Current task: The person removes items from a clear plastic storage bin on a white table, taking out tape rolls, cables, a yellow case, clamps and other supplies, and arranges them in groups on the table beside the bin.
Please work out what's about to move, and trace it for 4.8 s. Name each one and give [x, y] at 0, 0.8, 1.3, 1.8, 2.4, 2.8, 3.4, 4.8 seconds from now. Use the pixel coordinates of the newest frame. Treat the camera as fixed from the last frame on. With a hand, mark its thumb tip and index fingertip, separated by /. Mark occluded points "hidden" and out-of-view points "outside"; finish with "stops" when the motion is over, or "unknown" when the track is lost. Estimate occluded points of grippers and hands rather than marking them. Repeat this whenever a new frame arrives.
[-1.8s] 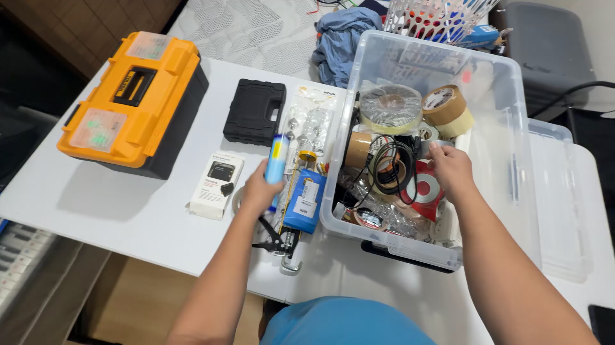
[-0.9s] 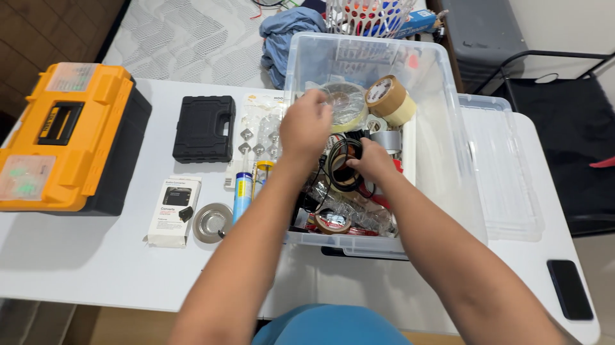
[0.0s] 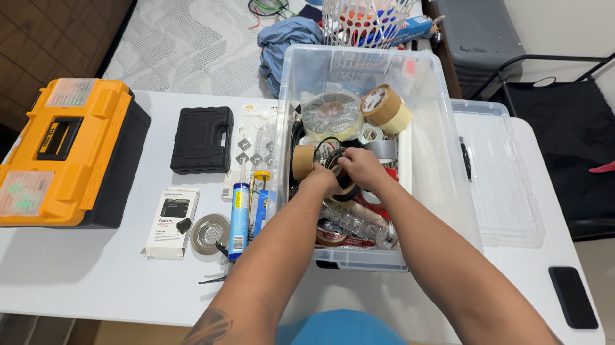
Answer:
thin black power cable: [332, 158] [329, 142] [343, 148] [358, 140] [388, 141] [378, 148] [376, 159] [198, 203]
left hand: [340, 191]/[312, 169] [321, 122]/[300, 104] [328, 125]/[331, 105] [367, 143]/[359, 142] [374, 162]/[370, 125] [366, 171]/[363, 155] [375, 181]/[364, 189] [200, 208]/[198, 214]
right hand: [340, 160]/[346, 162] [351, 142]/[346, 173] [332, 160]/[326, 181] [365, 131]/[347, 156] [387, 120]/[371, 133] [381, 124]/[368, 136] [404, 110]/[393, 125] [385, 114]/[374, 119]

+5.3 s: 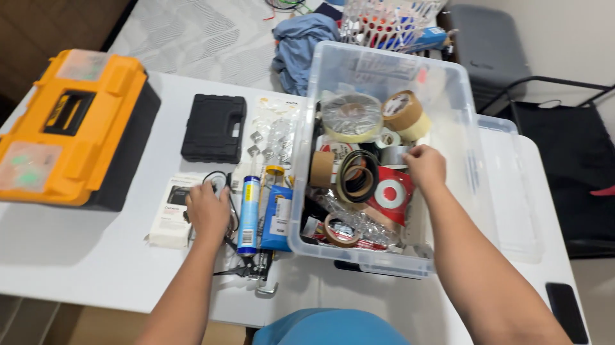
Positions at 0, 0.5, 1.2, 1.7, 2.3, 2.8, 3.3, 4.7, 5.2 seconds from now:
black foam tape roll with yellow backing: [357, 176] [363, 185] [367, 177] [371, 139] [363, 144] [351, 150] [368, 151] [371, 160] [388, 169]
left hand: [228, 187]/[213, 180] [370, 133]/[367, 122] [358, 186]/[353, 168] [363, 143]/[362, 131] [353, 123]/[342, 112] [356, 135]/[351, 127] [373, 137]/[374, 122] [374, 131]/[356, 118] [380, 126]/[372, 140]
right hand: [404, 156]/[410, 155] [365, 178]/[366, 157] [373, 177]/[374, 168] [385, 146]/[386, 132] [415, 126]/[399, 147] [417, 132]/[435, 115] [395, 136]/[382, 138] [394, 153]/[393, 167] [401, 135]/[389, 151]

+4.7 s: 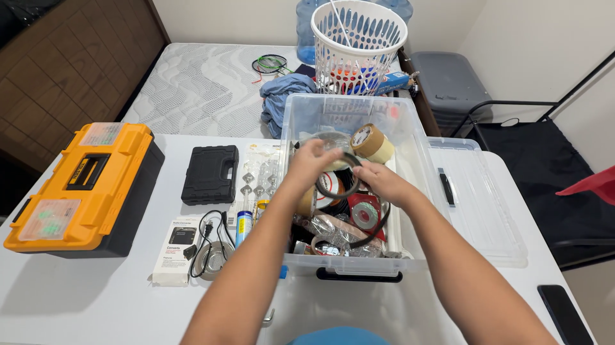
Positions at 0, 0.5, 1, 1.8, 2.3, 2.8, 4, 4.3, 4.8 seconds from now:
black foam tape roll with yellow backing: [337, 177] [350, 182] [358, 172] [228, 153] [215, 218] [218, 225] stops
thin brown packing tape roll: [307, 201] [307, 201] [307, 201] [307, 201] [307, 201] [307, 201] [237, 146] [175, 202] [189, 231]
silver duct tape roll: [369, 175] [369, 175] [369, 175] [369, 175] [369, 175] [366, 170] [280, 134] [210, 185] [225, 210]
left hand: [337, 153]/[322, 145] [337, 147]/[336, 161] [341, 167]/[346, 180] [221, 167]/[225, 168] [214, 222]/[211, 233] [267, 157]/[259, 151] [219, 142]/[229, 151] [163, 201]/[175, 213] [193, 237]/[182, 239]
right hand: [356, 170]/[358, 182] [356, 153]/[350, 167] [378, 148]/[373, 154] [335, 148]/[333, 142] [327, 167]/[328, 172] [364, 155]/[373, 153] [287, 154]/[296, 142] [219, 200]/[223, 188] [231, 231]/[229, 223]

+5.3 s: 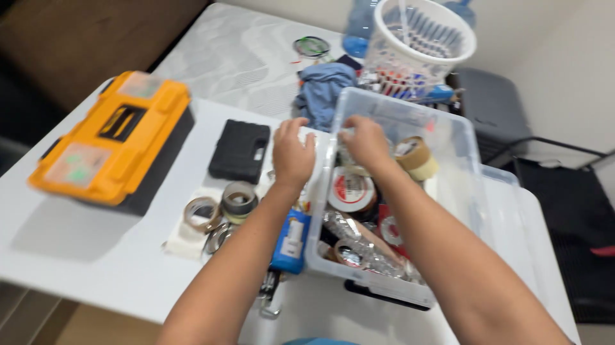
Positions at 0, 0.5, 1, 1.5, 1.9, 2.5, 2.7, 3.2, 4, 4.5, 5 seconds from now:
thick brown packing tape roll: [411, 152] [425, 149] [414, 166] [400, 161] [288, 140] [226, 222] stops
clear yellowish packing tape roll: [423, 168] [423, 168] [444, 173] [427, 168] [428, 167] [424, 164] [423, 164] [419, 155] [281, 170] [287, 194] [301, 194]
white tape on red card: [390, 231] [390, 231] [390, 231] [390, 231] [390, 231] [390, 231] [390, 231] [390, 231] [390, 231] [397, 224] [414, 182]
left hand: [311, 137]/[304, 123] [419, 163]/[414, 147] [420, 173]/[413, 167] [418, 167]/[409, 158] [294, 160]/[293, 149] [236, 233]/[236, 234] [248, 230]/[240, 223] [355, 179]/[359, 162] [290, 180]/[281, 179] [286, 176]/[282, 169] [419, 190]/[395, 151]
right hand: [342, 134]/[348, 125] [433, 177]/[435, 173] [433, 171]/[441, 167] [407, 180]/[421, 173] [412, 186]/[424, 172] [415, 187]/[422, 168] [424, 186]/[419, 168] [422, 170]/[418, 162] [373, 174]/[379, 149] [398, 221]/[406, 203] [432, 180]/[427, 180]

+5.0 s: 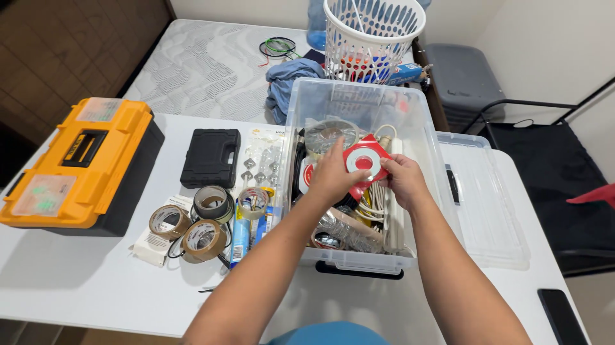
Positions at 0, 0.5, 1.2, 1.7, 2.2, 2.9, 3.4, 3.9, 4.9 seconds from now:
white tape on red card: [364, 164] [301, 145] [224, 221] [237, 224] stops
large plastic-wrapped tape roll: [331, 137] [331, 137] [331, 137] [331, 130] [340, 123] [237, 149] [246, 173] stops
white roll with red label: [309, 175] [309, 175] [309, 175] [309, 175] [309, 175] [309, 175] [309, 175] [326, 171] [245, 122]
left hand: [365, 170]/[339, 138] [272, 150]/[280, 150] [207, 223]/[196, 220] [328, 141]/[326, 141] [325, 136]/[299, 130] [223, 155]/[214, 157] [230, 171]/[214, 168] [329, 152]/[326, 149] [221, 130]/[211, 129]
right hand: [383, 159]/[380, 160] [384, 151]/[375, 152] [360, 161]/[360, 166] [348, 141]/[347, 149] [366, 130]/[363, 135] [370, 148]/[367, 154] [372, 153]/[369, 159] [332, 177]/[335, 182] [372, 135]/[362, 144]

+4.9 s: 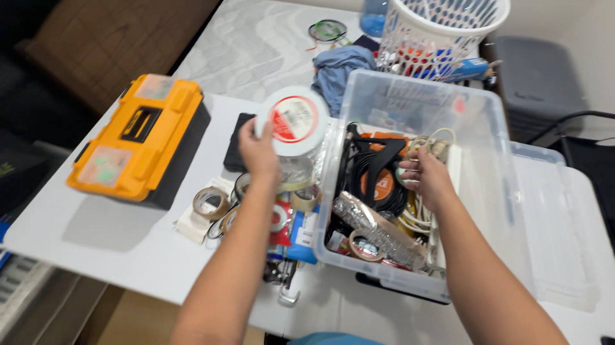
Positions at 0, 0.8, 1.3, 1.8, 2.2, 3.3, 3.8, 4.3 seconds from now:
white roll with red label: [293, 120] [243, 174] [238, 181] stops
small pale green tape roll: [404, 176] [397, 175] [344, 130] [207, 212] [215, 217] [215, 217] [215, 217] hidden
plastic-wrapped hook rack: [379, 230] [379, 230] [379, 230] [379, 230] [379, 230] [355, 209] [396, 162] [230, 172]
left hand: [269, 125]/[258, 122] [236, 163]/[219, 154] [343, 133]/[331, 115] [201, 211]/[195, 210] [242, 184]/[218, 174] [339, 185]/[339, 183] [394, 178]/[378, 154] [236, 197]/[217, 185]
right hand: [423, 149]/[410, 156] [398, 179]/[406, 178] [348, 128]/[354, 121] [366, 153]/[369, 150] [393, 174]/[396, 175] [368, 230]/[368, 209] [401, 142]/[413, 143] [361, 152]/[367, 142]

